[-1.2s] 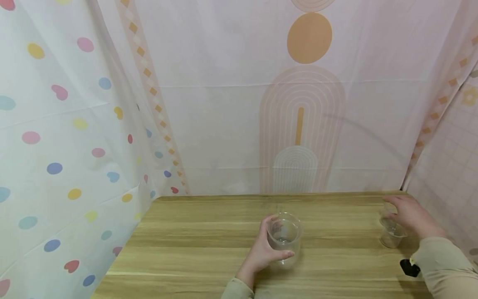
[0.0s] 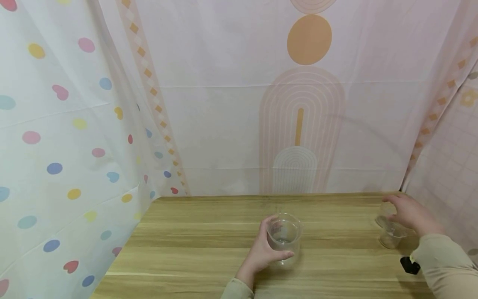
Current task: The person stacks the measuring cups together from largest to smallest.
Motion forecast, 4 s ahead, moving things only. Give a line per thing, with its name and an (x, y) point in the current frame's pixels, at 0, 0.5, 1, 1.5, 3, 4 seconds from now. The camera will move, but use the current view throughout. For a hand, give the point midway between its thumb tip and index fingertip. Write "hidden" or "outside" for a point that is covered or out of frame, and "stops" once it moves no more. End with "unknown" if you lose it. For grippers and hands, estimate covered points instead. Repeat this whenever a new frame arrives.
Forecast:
clear plastic measuring cup: (386, 214) (380, 210) (366, 208) (354, 210) (332, 203) (320, 202)
right hand: (372, 208) (366, 201) (353, 201) (343, 204) (322, 200) (311, 198)

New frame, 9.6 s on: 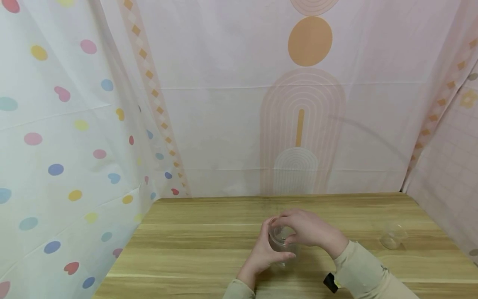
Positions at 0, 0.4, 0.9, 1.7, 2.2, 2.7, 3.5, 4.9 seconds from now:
right hand: (269, 235) (269, 236) (268, 235) (268, 235) (267, 234) (268, 232) (276, 218) (314, 216)

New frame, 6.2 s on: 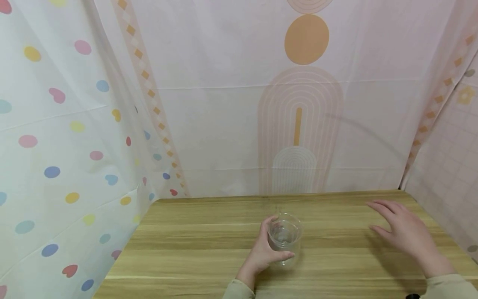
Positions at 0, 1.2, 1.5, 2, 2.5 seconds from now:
right hand: (356, 215) (371, 223) (370, 224) stops

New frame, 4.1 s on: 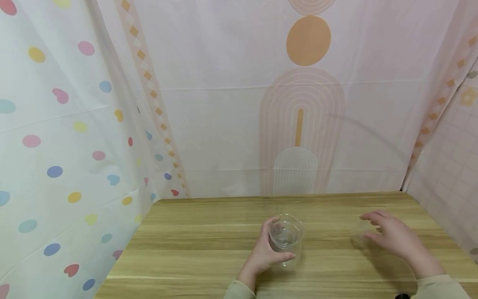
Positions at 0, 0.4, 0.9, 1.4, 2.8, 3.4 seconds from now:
small clear plastic measuring cup: (365, 233) (360, 232) (353, 228) (345, 224) (323, 213) (310, 212)
right hand: (349, 226) (344, 225) (338, 222) (331, 219) (312, 210) (300, 208)

